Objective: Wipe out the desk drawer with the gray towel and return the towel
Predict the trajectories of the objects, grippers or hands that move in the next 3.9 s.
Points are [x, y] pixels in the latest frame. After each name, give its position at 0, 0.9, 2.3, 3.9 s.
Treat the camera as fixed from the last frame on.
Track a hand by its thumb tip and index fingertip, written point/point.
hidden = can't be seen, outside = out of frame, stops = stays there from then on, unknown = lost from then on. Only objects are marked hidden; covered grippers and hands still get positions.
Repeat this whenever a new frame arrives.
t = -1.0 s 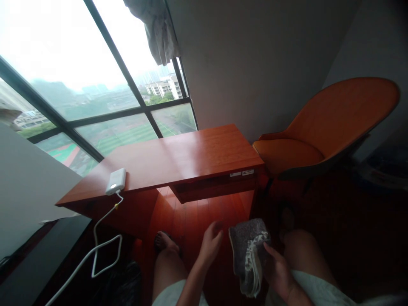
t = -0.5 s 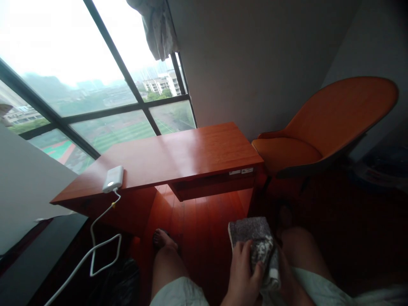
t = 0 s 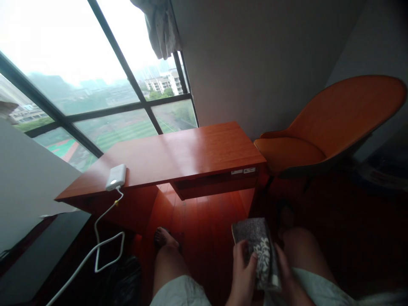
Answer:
folded gray towel: [256, 249] [197, 162] hidden [210, 158]
left hand: [256, 253]/[250, 244] [201, 183]/[199, 164] unknown
right hand: [269, 241]/[259, 243] [249, 250]/[248, 246] [250, 257]/[246, 249] [238, 271]/[232, 259]

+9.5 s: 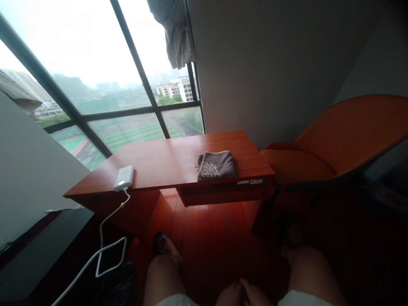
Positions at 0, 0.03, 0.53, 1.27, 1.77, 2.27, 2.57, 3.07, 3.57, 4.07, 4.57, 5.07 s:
left hand: [211, 245]/[214, 242] [210, 244]/[213, 241] [216, 255]/[218, 251] [249, 299]/[249, 291] [207, 242]/[209, 239] unknown
right hand: [242, 299]/[235, 282] [244, 299]/[234, 282] [244, 301]/[235, 281] [239, 298]/[236, 283] [246, 302]/[236, 283] [245, 304]/[235, 284] [245, 302]/[235, 281] [244, 286]/[241, 260] [243, 284]/[240, 259] stops

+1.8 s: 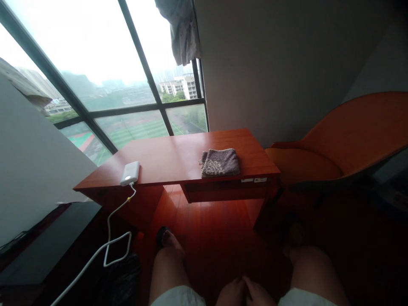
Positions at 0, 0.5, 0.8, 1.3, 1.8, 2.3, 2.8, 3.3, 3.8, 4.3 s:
right hand: [247, 296]/[237, 278] [247, 298]/[237, 279] [247, 297]/[237, 277] [246, 282]/[243, 257] stops

